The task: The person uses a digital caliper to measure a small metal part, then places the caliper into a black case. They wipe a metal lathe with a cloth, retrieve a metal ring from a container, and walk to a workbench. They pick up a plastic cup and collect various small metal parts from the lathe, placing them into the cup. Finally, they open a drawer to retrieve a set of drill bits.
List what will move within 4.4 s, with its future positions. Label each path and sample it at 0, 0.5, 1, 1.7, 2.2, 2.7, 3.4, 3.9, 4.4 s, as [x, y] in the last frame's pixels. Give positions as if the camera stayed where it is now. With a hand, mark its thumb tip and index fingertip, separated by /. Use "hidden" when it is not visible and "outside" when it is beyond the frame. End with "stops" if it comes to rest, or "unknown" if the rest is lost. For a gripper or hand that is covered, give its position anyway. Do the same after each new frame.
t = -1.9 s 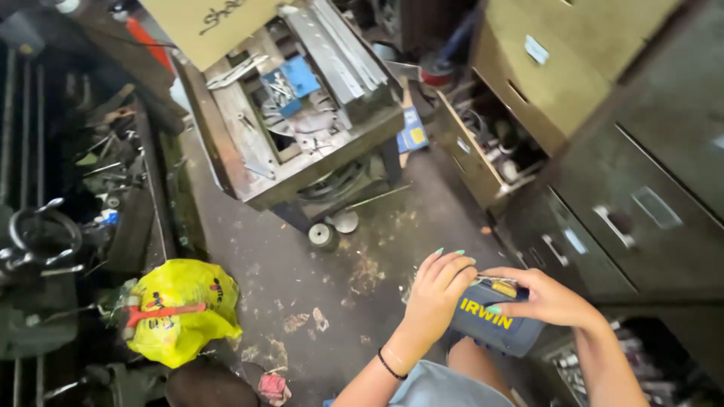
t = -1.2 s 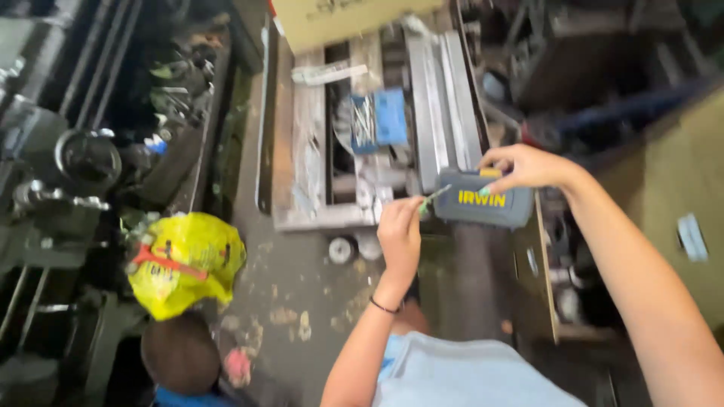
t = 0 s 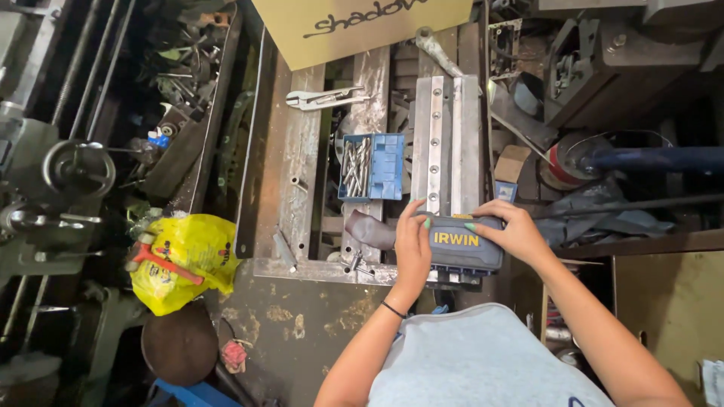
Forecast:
blue-grey IRWIN drill bit case: [462, 242] [463, 247] [462, 243] [455, 238] [460, 224] [464, 227] [458, 226] [452, 220] [447, 239]
small steel drill bit: hidden [445, 213] [444, 211] [390, 194] [436, 197] [430, 191] hidden hidden hidden
left hand: [425, 223]/[429, 224] [429, 223]/[434, 214] [429, 219]/[434, 215] [394, 208]/[411, 203] [426, 205]/[435, 199] [423, 209]/[429, 207] [422, 180]/[421, 184] [394, 202]/[412, 212] [392, 217]/[396, 213]
right hand: [474, 229]/[473, 217] [461, 228]/[453, 213] [468, 212]/[455, 213] [474, 260]/[464, 221] [472, 234]/[458, 215] [463, 227]/[459, 219] [482, 218]/[486, 191] [482, 232]/[502, 207] [495, 285]/[487, 268]

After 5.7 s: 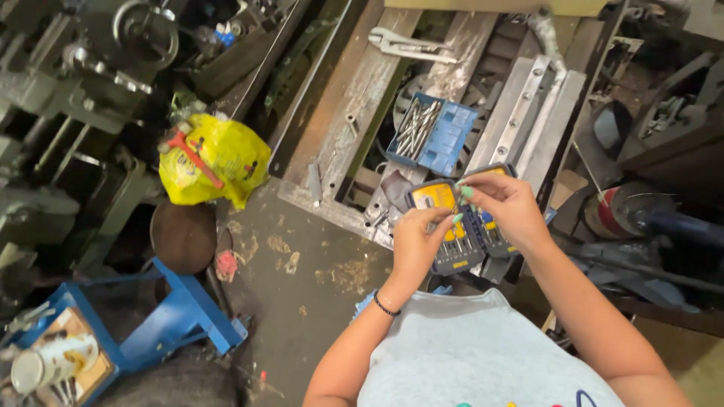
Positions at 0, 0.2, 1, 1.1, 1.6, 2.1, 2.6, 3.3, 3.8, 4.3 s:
blue-grey IRWIN drill bit case: [466, 223] [466, 223] [473, 219] [474, 220] [473, 217] [474, 216] [472, 217] [489, 208] [488, 200] [511, 192]
small steel drill bit: [457, 200] [463, 206] [456, 220] [458, 223] [457, 224] hidden hidden hidden hidden hidden
left hand: [456, 219]/[453, 212] [452, 225]/[443, 210] [427, 228]/[402, 203] [426, 229]/[400, 203] [427, 227]/[404, 202] [425, 227]/[401, 201] [425, 226]/[399, 200] [458, 217]/[455, 179] [458, 207]/[452, 195] [524, 221]/[508, 204]
right hand: [466, 192]/[465, 180] [466, 192]/[465, 177] [455, 209]/[450, 198] [455, 211]/[449, 200] [454, 212]/[448, 199] [456, 212]/[455, 205] [479, 225]/[455, 218] [544, 197]/[538, 185] [517, 221]/[534, 207] [550, 216]/[541, 210]

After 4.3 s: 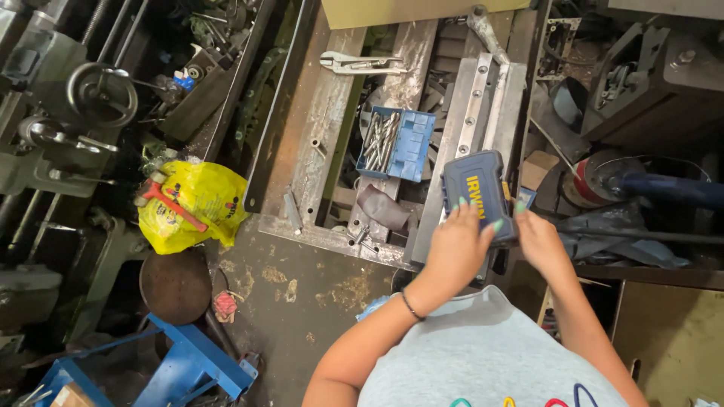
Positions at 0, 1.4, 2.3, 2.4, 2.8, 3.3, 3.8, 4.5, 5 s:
blue-grey IRWIN drill bit case: [477, 198] [482, 204] outside outside outside outside outside hidden hidden
left hand: [491, 227]/[475, 212] [493, 224]/[505, 183] outside outside outside outside outside outside outside
right hand: [519, 214]/[510, 208] [491, 230]/[505, 233] outside outside outside outside outside outside outside

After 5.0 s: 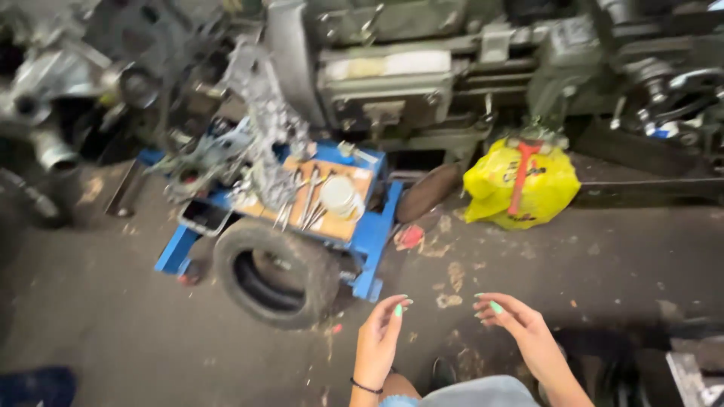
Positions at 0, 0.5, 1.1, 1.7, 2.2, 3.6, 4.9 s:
left hand: [398, 310]/[405, 301] [421, 149]/[427, 144] outside outside outside outside outside
right hand: [492, 310]/[476, 302] [501, 151]/[490, 147] outside outside outside outside outside

